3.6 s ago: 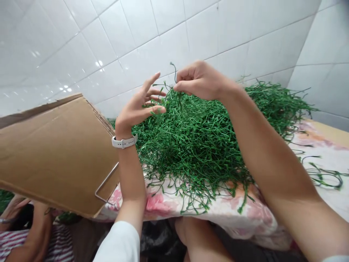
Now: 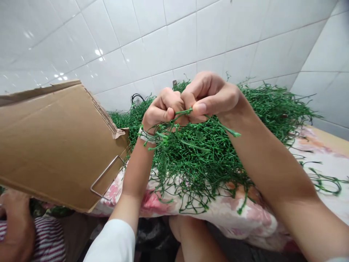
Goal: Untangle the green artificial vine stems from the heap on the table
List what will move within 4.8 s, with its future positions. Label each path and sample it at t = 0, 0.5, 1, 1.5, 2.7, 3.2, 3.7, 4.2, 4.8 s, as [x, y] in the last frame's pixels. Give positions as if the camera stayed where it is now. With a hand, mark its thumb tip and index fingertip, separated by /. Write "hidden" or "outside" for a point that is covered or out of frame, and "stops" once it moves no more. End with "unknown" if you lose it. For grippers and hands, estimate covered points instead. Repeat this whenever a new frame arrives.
tangled bunch of green vine stems: [169, 125] [168, 112] [165, 107] [162, 169] outside outside [150, 260] outside outside
right hand: [195, 110]/[202, 116] [201, 86]/[199, 99] [189, 61]/[200, 85] [169, 153]/[181, 155] [230, 172]/[234, 163] [185, 194]/[184, 196] [176, 169]/[178, 166] [171, 238]/[174, 240] outside

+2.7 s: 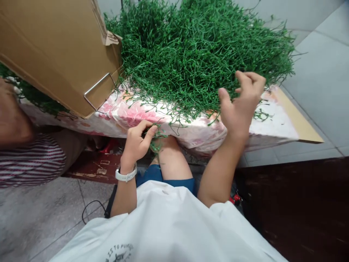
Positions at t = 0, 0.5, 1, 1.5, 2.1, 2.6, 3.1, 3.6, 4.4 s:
tangled bunch of green vine stems: [156, 140] [151, 138] [148, 136] [156, 140] [167, 145] [180, 138] [150, 137] [132, 136] [160, 142]
green vine stem: hidden hidden hidden hidden hidden hidden hidden [195, 140] [206, 117]
left hand: [156, 127]/[154, 131] [149, 127]/[149, 133] [147, 127]/[148, 134] [157, 125]/[158, 131] [166, 125]/[164, 139] [189, 143]/[182, 138] [124, 107]/[127, 116] [113, 105]/[117, 115] [164, 121]/[160, 131]
right hand: [221, 86]/[227, 80] [174, 112]/[172, 115] [170, 95]/[171, 94] [168, 120]/[167, 126] [186, 127]/[184, 144] [204, 123]/[198, 142] [193, 131]/[189, 146] [222, 124]/[209, 135] [204, 93]/[212, 113]

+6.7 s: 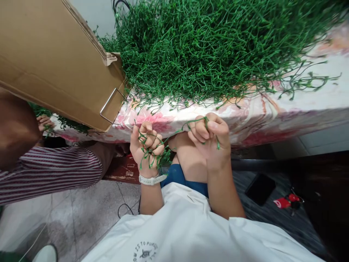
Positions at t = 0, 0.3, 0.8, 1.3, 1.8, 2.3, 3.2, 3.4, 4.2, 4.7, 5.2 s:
tangled bunch of green vine stems: [154, 151] [158, 155] [159, 152] [160, 153] [160, 149] [172, 148] [167, 149] [168, 139] [177, 136] [177, 144] [147, 135]
green vine stem: hidden hidden hidden hidden hidden hidden hidden hidden [190, 130] [193, 139] [259, 152]
left hand: [129, 121]/[148, 132] [126, 118]/[143, 134] [132, 119]/[149, 131] [133, 119]/[151, 133] [140, 119]/[160, 130] [165, 126]/[176, 124] [139, 115]/[156, 125] [147, 114]/[164, 119] [142, 119]/[158, 129] [151, 123]/[154, 138] [118, 123]/[127, 136]
right hand: [207, 123]/[215, 137] [203, 90]/[219, 94] [217, 70]/[222, 76] [170, 146]/[185, 157] [204, 117]/[203, 124] [171, 139]/[174, 143] [204, 63]/[222, 45] [188, 119]/[188, 114] [199, 121]/[194, 129] [195, 127]/[201, 136] [239, 120]/[237, 131]

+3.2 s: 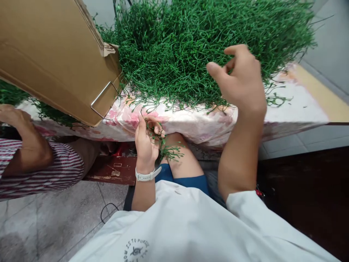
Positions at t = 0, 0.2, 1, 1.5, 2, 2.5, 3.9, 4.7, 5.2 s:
tangled bunch of green vine stems: [164, 146] [165, 136] [175, 133] [173, 142] [143, 131] [181, 135] [177, 144] [177, 136] [168, 145]
green vine stem: hidden hidden [187, 129] [189, 137] [245, 149] hidden hidden hidden hidden
left hand: [139, 110]/[154, 122] [146, 110]/[162, 116] [141, 114]/[156, 125] [148, 119]/[150, 134] [113, 116]/[123, 131] [194, 136]/[184, 131] [183, 129]/[174, 135] [183, 129]/[179, 135] [186, 144]/[180, 135]
right hand: [202, 69]/[218, 57] [187, 117]/[186, 114] [197, 121]/[190, 128] [192, 126]/[196, 135] [231, 121]/[228, 132] [209, 120]/[205, 118] [180, 145]/[183, 143] [180, 137]/[186, 126] [197, 148]/[197, 149]

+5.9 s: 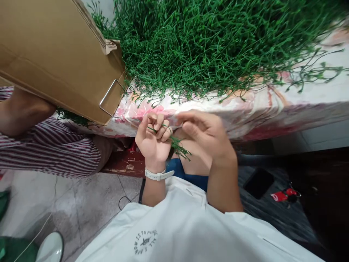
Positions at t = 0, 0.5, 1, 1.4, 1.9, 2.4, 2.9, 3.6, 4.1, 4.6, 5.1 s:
tangled bunch of green vine stems: [173, 142] [177, 129] [183, 148] [174, 141] [169, 142] [173, 146] [184, 140] [178, 148] [155, 146] [172, 141] [176, 135]
green vine stem: hidden hidden [199, 117] [225, 118] [229, 98] hidden hidden hidden hidden hidden hidden
green vine stem: hidden hidden hidden hidden hidden hidden hidden [198, 147] [206, 150] hidden hidden
left hand: [149, 112]/[154, 122] [189, 130]/[178, 113] [188, 130]/[183, 145] [172, 121]/[175, 131] [171, 122]/[174, 132] [161, 117]/[168, 121] [185, 130]/[188, 127] [180, 129]/[176, 149] [138, 113]/[145, 134] [155, 119]/[166, 130] [165, 120]/[174, 119]
right hand: [179, 126]/[176, 120] [184, 115]/[182, 120] [227, 106]/[224, 112] [231, 108]/[233, 109] [223, 112]/[225, 100] [172, 137]/[171, 130] [192, 113]/[192, 118] [188, 135]/[188, 142] [207, 135]/[200, 148] [188, 144]/[189, 146] [194, 107]/[187, 117]

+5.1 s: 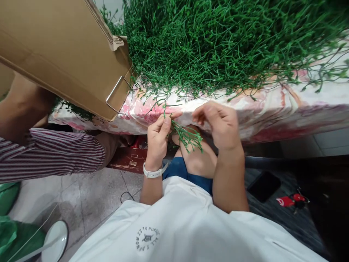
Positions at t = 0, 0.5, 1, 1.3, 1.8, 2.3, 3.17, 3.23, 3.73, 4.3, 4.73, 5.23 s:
tangled bunch of green vine stems: [181, 133] [184, 144] [177, 144] [149, 138] [172, 139] [189, 138] [185, 138] [182, 137] [186, 138] [165, 133] [162, 133] [170, 131]
green vine stem: hidden hidden hidden [202, 120] [211, 123] [201, 127] hidden hidden hidden hidden hidden hidden
left hand: [171, 118]/[180, 118] [179, 124]/[176, 134] [172, 124]/[158, 136] [138, 112]/[139, 128] [158, 113]/[159, 122] [201, 126]/[196, 121] [186, 116]/[181, 121] [181, 115]/[180, 118] [189, 118]/[190, 119] [153, 109]/[160, 111] [154, 111]/[165, 106] [166, 113]/[171, 116]
right hand: [201, 105]/[193, 116] [188, 132]/[190, 140] [189, 129]/[189, 138] [200, 115]/[199, 123] [208, 114]/[204, 114] [197, 120]/[196, 124] [218, 117]/[212, 128] [216, 117]/[209, 125] [185, 129]/[187, 132] [291, 53]/[270, 79] [163, 133]/[172, 139] [176, 129]/[180, 132]

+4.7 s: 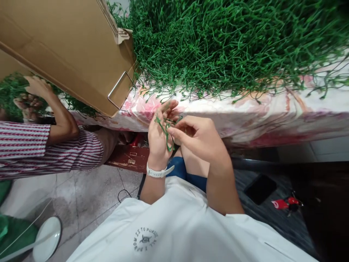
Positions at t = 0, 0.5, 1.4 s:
tangled bunch of green vine stems: [166, 131] [176, 129] [151, 126]
left hand: [160, 108]/[172, 103] [172, 111]/[177, 114] [127, 102]/[142, 117]
right hand: [168, 131]/[176, 138] [183, 128]/[186, 131] [211, 120]/[210, 130]

